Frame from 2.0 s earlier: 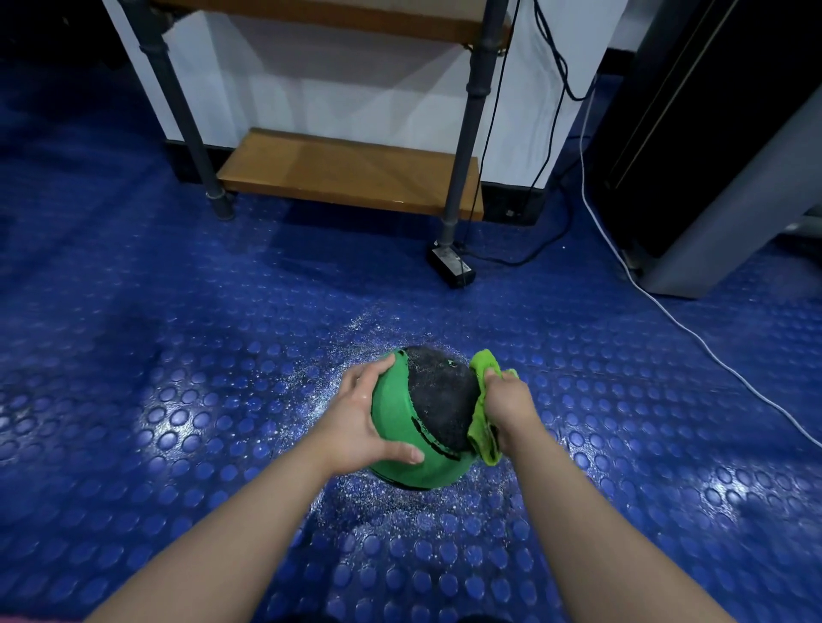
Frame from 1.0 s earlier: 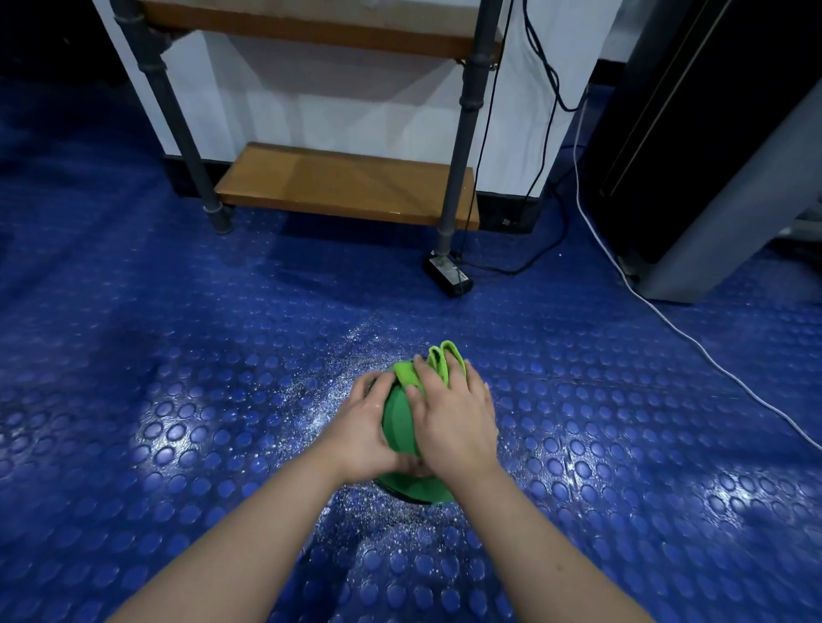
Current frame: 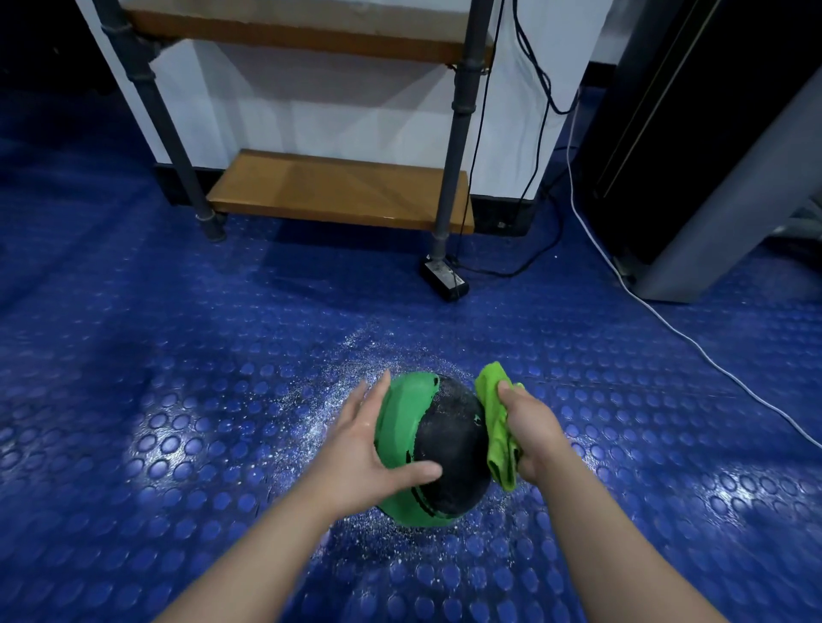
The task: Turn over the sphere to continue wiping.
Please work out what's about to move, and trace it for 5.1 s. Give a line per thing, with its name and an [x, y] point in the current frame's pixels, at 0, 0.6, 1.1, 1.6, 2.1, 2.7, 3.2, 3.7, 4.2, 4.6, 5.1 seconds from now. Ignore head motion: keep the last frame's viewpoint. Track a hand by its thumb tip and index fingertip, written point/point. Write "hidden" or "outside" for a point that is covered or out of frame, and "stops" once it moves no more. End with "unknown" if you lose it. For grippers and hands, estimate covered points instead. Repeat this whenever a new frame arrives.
green and black medicine ball: [429, 450] [401, 459] [407, 454] [401, 461] [413, 458] [404, 454] [395, 457] [390, 440] [383, 434] [373, 425] [378, 423]
lime green towel: [497, 424] [400, 387] [436, 387] [399, 378] [472, 396] [424, 385] [408, 409] [422, 421] [414, 384] [421, 433] [385, 438]
left hand: [438, 477]/[387, 367] [433, 498]/[343, 398] [429, 487]/[355, 385] [428, 498]/[357, 388] [439, 495]/[375, 383] [430, 491]/[365, 382] [413, 497]/[349, 392] [404, 451]/[345, 381] [391, 435]/[346, 365] [393, 457]/[360, 361] [383, 476]/[357, 356]
right hand: [493, 380]/[493, 385] [382, 402]/[387, 366] [429, 362]/[436, 369] [382, 383]/[382, 371] [470, 360]/[467, 362] [413, 397]/[405, 387] [398, 430]/[390, 416] [417, 432]/[406, 403] [409, 379]/[403, 353] [416, 430]/[421, 398] [391, 464]/[370, 431]

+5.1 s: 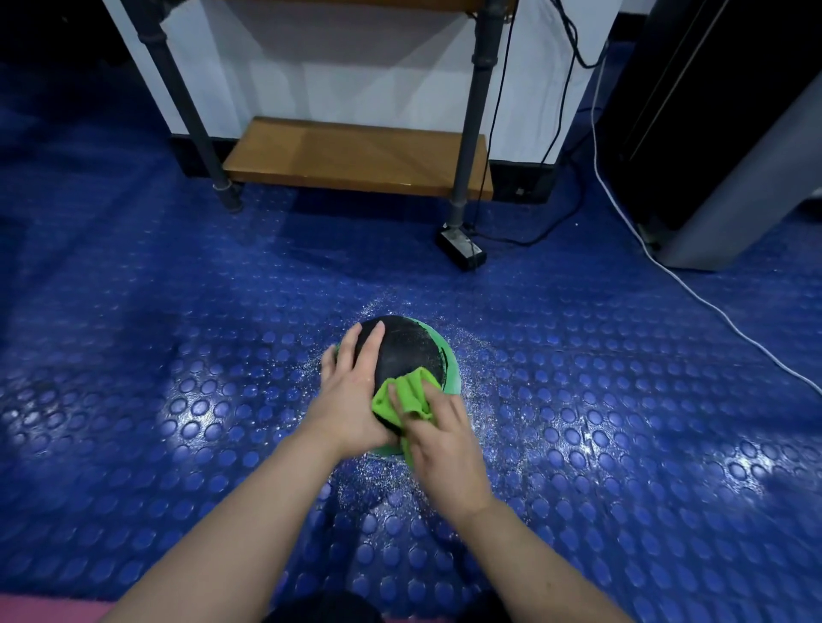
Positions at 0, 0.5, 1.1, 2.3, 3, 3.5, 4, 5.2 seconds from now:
green and black medicine ball: [398, 385] [396, 396] [398, 410] [390, 419] [398, 419] [403, 415] [435, 412] [443, 420]
lime green towel: [406, 399] [461, 388] [434, 365] [412, 372] [450, 377] [468, 393] [500, 399] [473, 373]
left hand: [404, 436]/[377, 321] [415, 465]/[384, 338] [443, 464]/[377, 347] [421, 456]/[361, 338] [413, 476]/[377, 340] [409, 453]/[373, 344] [463, 443]/[404, 336] [470, 457]/[414, 346]
right hand: [412, 424]/[391, 393] [465, 354]/[470, 344] [435, 352]/[437, 335] [408, 369]/[406, 345] [442, 344]/[446, 344] [463, 363]/[448, 365] [496, 359]/[483, 377] [474, 360]/[462, 345]

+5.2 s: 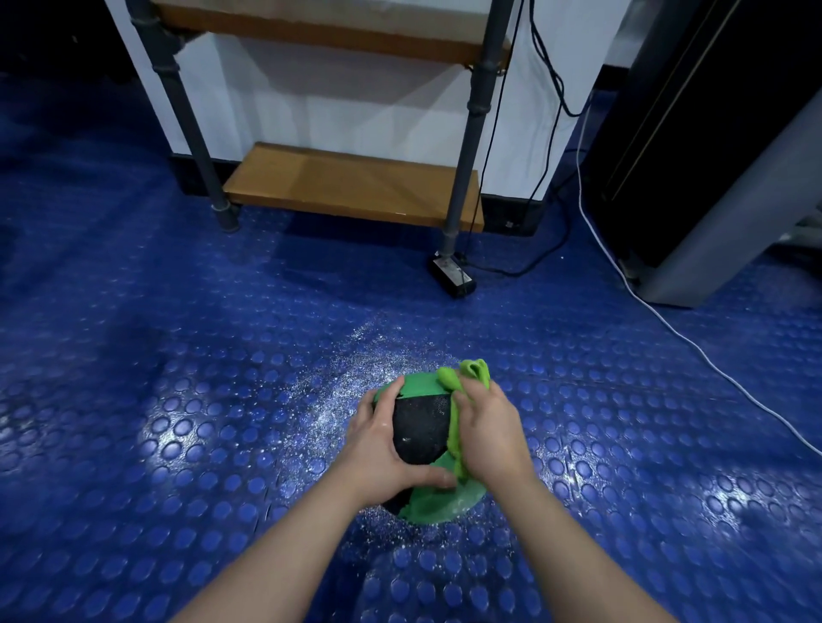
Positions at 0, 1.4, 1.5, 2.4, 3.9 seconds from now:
green and black medicine ball: [430, 447] [443, 451] [441, 453] [445, 440] [457, 435]
lime green towel: [461, 401] [486, 401] [494, 409] [511, 416] [487, 397]
left hand: [456, 486]/[404, 372] [465, 499]/[425, 378] [460, 504]/[425, 381] [464, 472]/[424, 360] [493, 453]/[433, 360]
right hand: [462, 388]/[451, 372] [476, 369]/[473, 395] [480, 373]/[478, 397] [500, 418]/[489, 394] [459, 391]/[471, 391]

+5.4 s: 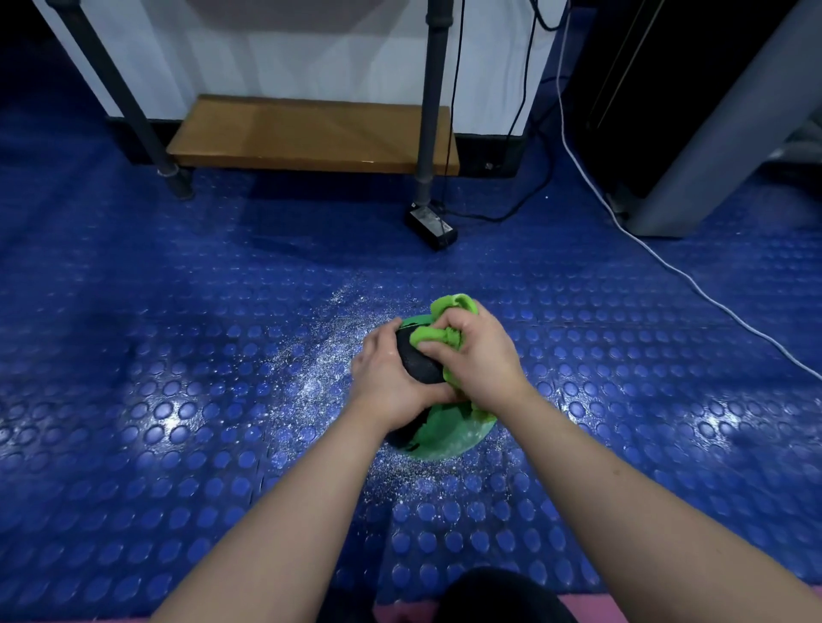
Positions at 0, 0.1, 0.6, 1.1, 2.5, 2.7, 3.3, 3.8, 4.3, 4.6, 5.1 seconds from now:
green and black medicine ball: [437, 388] [436, 387] [437, 391] [374, 405] [411, 406] [420, 405] [413, 405] [386, 396] [385, 407] [409, 398] [400, 405]
lime green towel: [448, 337] [451, 336] [482, 349] [449, 357] [411, 340] [429, 327] [449, 344] [454, 380] [459, 394] [480, 384] [426, 339]
left hand: [458, 391]/[399, 317] [459, 388]/[401, 315] [466, 402]/[400, 322] [407, 441]/[347, 324] [443, 421]/[378, 321] [454, 419]/[380, 315] [452, 425]/[379, 315] [387, 402]/[326, 326] [368, 374]/[342, 357] [382, 371]/[370, 358] [366, 345]/[376, 327]
right hand: [417, 338]/[433, 335] [422, 335]/[435, 333] [461, 312]/[475, 317] [425, 324]/[430, 327] [388, 357]/[382, 342] [416, 328]/[412, 327] [434, 355]/[426, 336] [441, 390]/[436, 355] [447, 341]/[446, 353] [468, 335]/[463, 340] [406, 341]/[403, 327]

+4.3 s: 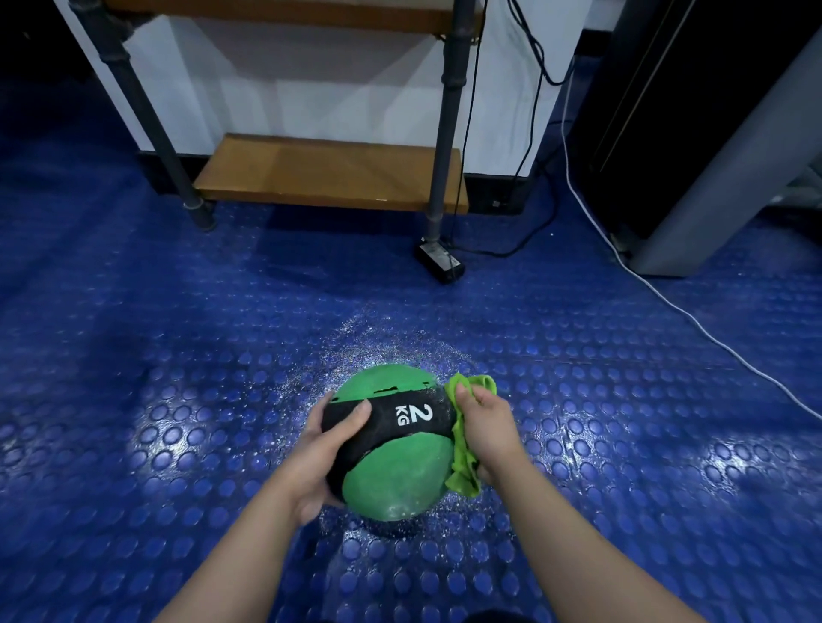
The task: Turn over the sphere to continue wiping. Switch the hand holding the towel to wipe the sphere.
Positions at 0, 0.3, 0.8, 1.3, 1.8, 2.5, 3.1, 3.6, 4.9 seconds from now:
green and black medicine ball: [392, 442] [416, 433] [407, 441] [404, 443] [407, 440] [398, 454] [378, 443] [404, 451] [392, 453]
lime green towel: [465, 430] [486, 422] [435, 377] [451, 401] [436, 382] [397, 405] [360, 396] [366, 425] [380, 418]
left hand: [378, 410]/[352, 389] [391, 406]/[378, 392] [377, 381]/[385, 362] [382, 387]/[389, 368] [382, 377]/[396, 363] [371, 381]/[351, 354] [355, 364]/[352, 364] [360, 368]/[377, 374] [390, 381]/[388, 367]
right hand: [454, 377]/[453, 387] [475, 373]/[469, 377] [415, 379]/[413, 364] [440, 362]/[439, 382] [430, 376]/[424, 390] [434, 384]/[465, 370] [420, 391]/[427, 375] [430, 384]/[451, 376] [409, 389]/[420, 371]

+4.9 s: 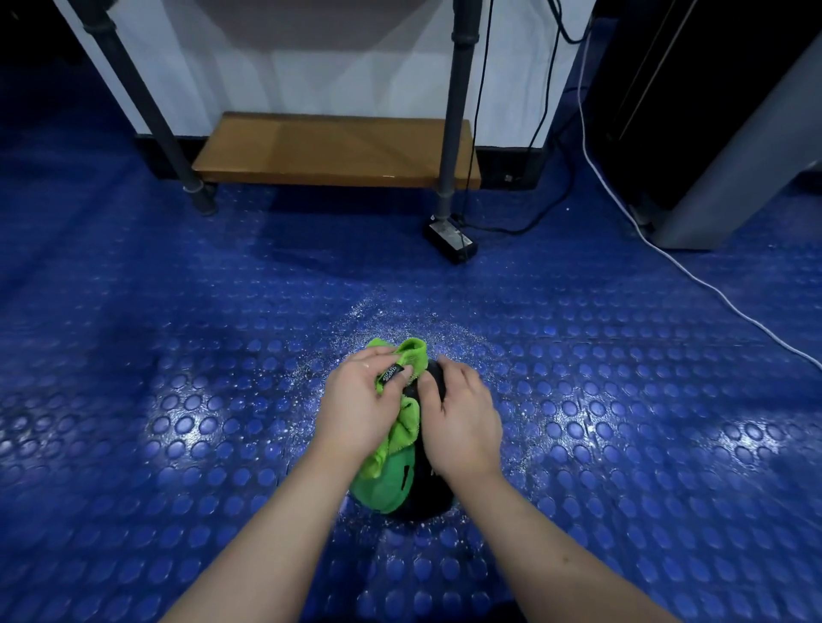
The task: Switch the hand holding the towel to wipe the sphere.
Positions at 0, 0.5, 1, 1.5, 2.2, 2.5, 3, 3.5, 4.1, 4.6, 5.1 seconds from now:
green and black medicine ball: [408, 441] [413, 438] [411, 440] [408, 448] [406, 442] [399, 438] [392, 444] [394, 437] [402, 450] stops
lime green towel: [396, 405] [401, 410] [388, 421] [346, 423] [386, 413] [380, 391] [358, 397] [382, 392] [375, 407] [397, 403] [340, 405]
left hand: [405, 366]/[402, 351] [407, 379]/[411, 360] [390, 393]/[403, 376] [347, 384]/[346, 408] [400, 376]/[404, 367] [396, 343]/[387, 334] [376, 350]/[371, 357] [399, 345]/[387, 348] [389, 367]/[382, 371] [420, 365]/[420, 363] [359, 366]/[361, 377]
right hand: [425, 373]/[435, 354] [432, 368]/[434, 352] [430, 370]/[431, 352] [416, 385]/[410, 359] [453, 373]/[466, 369] [448, 366]/[460, 364] [427, 374]/[445, 364] [441, 366]/[438, 359] [460, 389]/[454, 370] [463, 384]/[455, 367] [443, 379]/[436, 360]

